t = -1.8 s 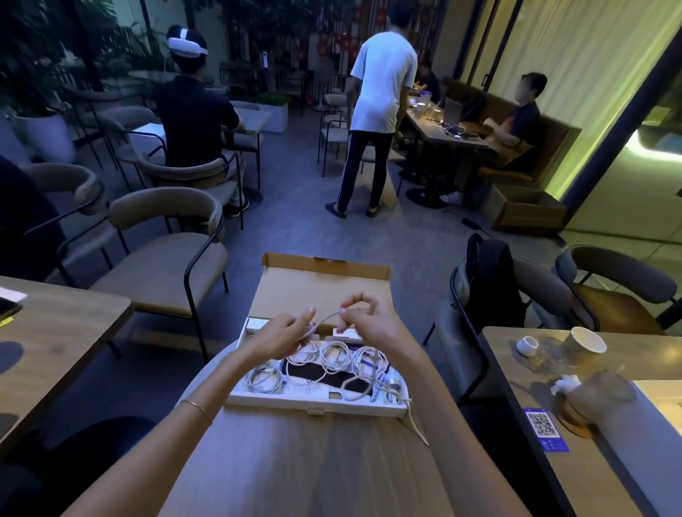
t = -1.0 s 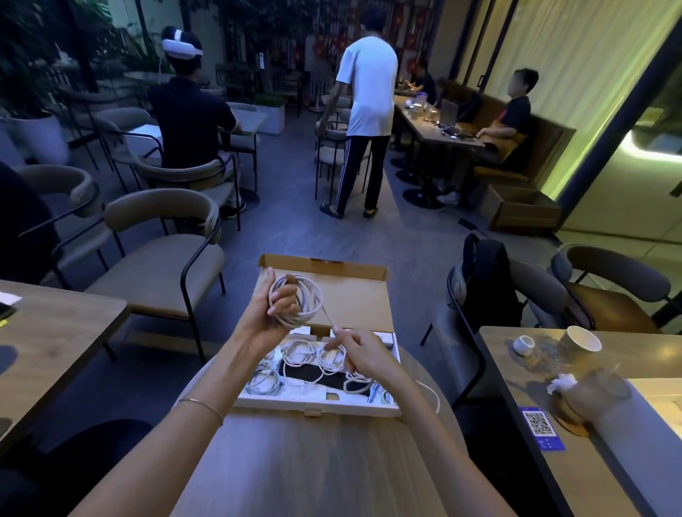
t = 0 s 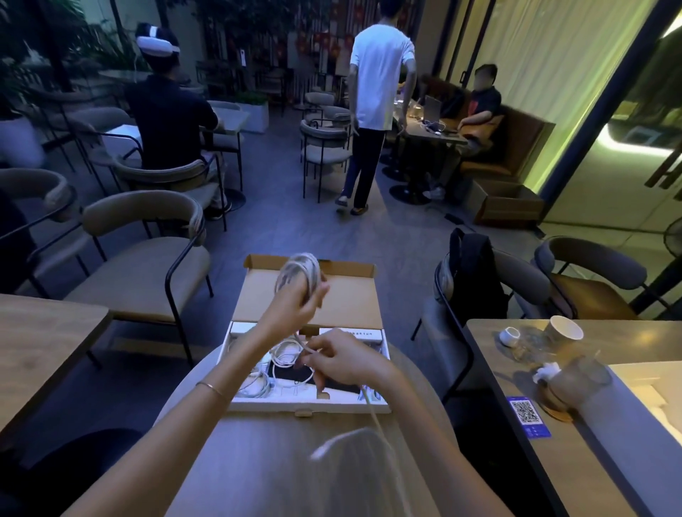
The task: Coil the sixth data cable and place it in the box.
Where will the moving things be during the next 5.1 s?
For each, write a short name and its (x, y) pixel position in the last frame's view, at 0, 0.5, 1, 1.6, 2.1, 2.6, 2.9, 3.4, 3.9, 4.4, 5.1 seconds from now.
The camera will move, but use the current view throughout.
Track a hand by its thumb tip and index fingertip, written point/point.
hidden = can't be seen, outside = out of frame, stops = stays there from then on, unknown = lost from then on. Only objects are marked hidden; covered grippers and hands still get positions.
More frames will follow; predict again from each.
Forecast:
long white data cable: (299, 277) (307, 346) (307, 342) (286, 274) (265, 298) (301, 363) (297, 342) (303, 343) (305, 307) (309, 289) (289, 261)
left hand: (326, 284)/(320, 294) (327, 309)/(321, 354) (316, 304)/(293, 331) (270, 241)/(271, 264) (291, 290)/(291, 299) (324, 329)/(306, 364) (312, 310)/(286, 333) (320, 318)/(291, 336) (307, 273)/(292, 300) (304, 248)/(295, 278) (308, 248)/(315, 249)
right hand: (303, 353)/(300, 368) (309, 333)/(321, 333) (334, 314)/(337, 328) (290, 371)/(309, 399) (276, 383)/(296, 389) (306, 336)/(306, 356) (332, 320)/(321, 333) (361, 287)/(340, 282) (322, 298)/(310, 302) (345, 279)/(338, 275) (297, 314)/(288, 304)

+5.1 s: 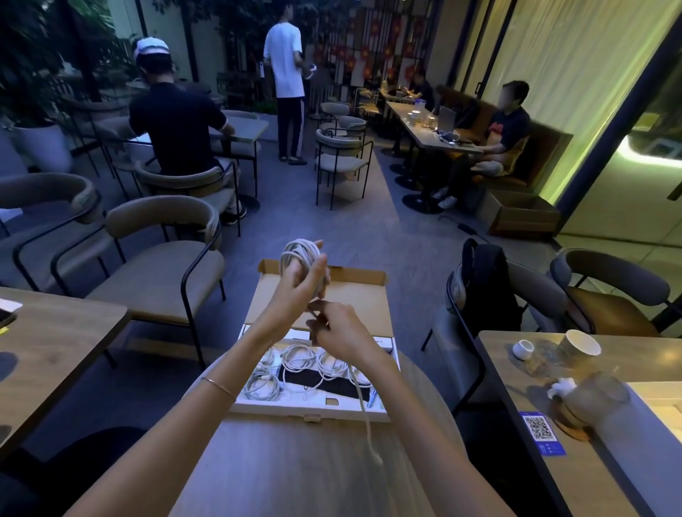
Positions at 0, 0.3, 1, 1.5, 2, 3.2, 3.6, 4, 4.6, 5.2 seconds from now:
long white data cable: (304, 267) (297, 305) (321, 343) (317, 349) (321, 347) (319, 366) (316, 371) (313, 380) (314, 372) (309, 377)
left hand: (323, 254)/(329, 255) (321, 308)/(308, 325) (323, 302)/(304, 333) (323, 306)/(309, 335) (325, 301)/(310, 332) (301, 337)/(318, 348) (299, 350)/(308, 347) (296, 361)/(299, 356) (310, 378)/(298, 355) (309, 385)/(298, 355)
right hand: (310, 318)/(300, 309) (309, 334)/(309, 331) (331, 330)/(331, 340) (338, 318)/(330, 314) (329, 333)/(314, 338) (333, 362)/(324, 361) (329, 366)/(320, 361) (328, 369)/(325, 368) (310, 375)/(330, 353) (309, 388)/(329, 358)

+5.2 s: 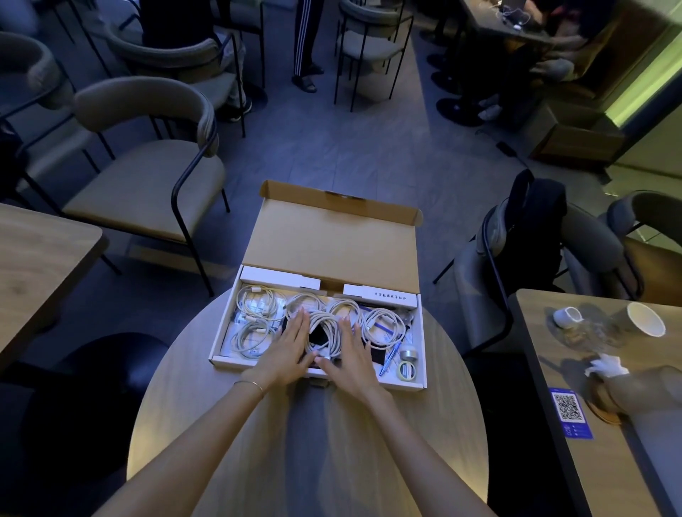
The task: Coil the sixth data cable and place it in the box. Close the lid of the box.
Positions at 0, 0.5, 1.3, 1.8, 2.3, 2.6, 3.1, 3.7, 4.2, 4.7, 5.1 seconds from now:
white cardboard box with hinged lid: (324, 301) (328, 299) (328, 293) (326, 310) (323, 330) (319, 337) (318, 338) (319, 340) (318, 343) stops
left hand: (317, 346)/(305, 309) (272, 262)/(261, 250) (254, 276)/(247, 265) unknown
right hand: (316, 353)/(342, 316) (391, 285)/(401, 283) (401, 291)/(405, 282) unknown

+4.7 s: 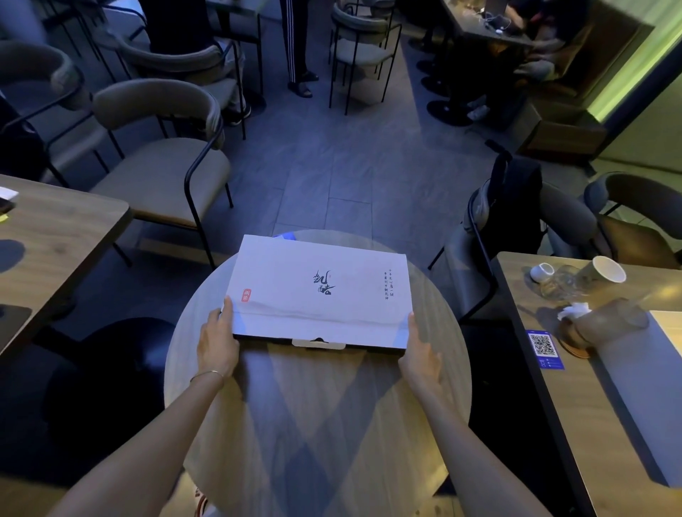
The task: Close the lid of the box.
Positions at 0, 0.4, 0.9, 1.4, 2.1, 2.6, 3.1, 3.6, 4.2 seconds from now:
left hand: (224, 335)/(222, 296) (222, 338)/(222, 297) (240, 336)/(224, 296) (227, 320)/(229, 291) (266, 327)/(246, 296) (291, 344)/(301, 303) (249, 324)/(218, 304) (232, 324)/(229, 282) (231, 316)/(236, 284)
right hand: (411, 354)/(417, 312) (411, 355)/(418, 311) (409, 352)/(415, 312) (414, 341)/(411, 306) (390, 341)/(402, 308) (353, 352)/(353, 313) (383, 348)/(409, 313) (412, 341)/(408, 305) (410, 339)/(407, 311)

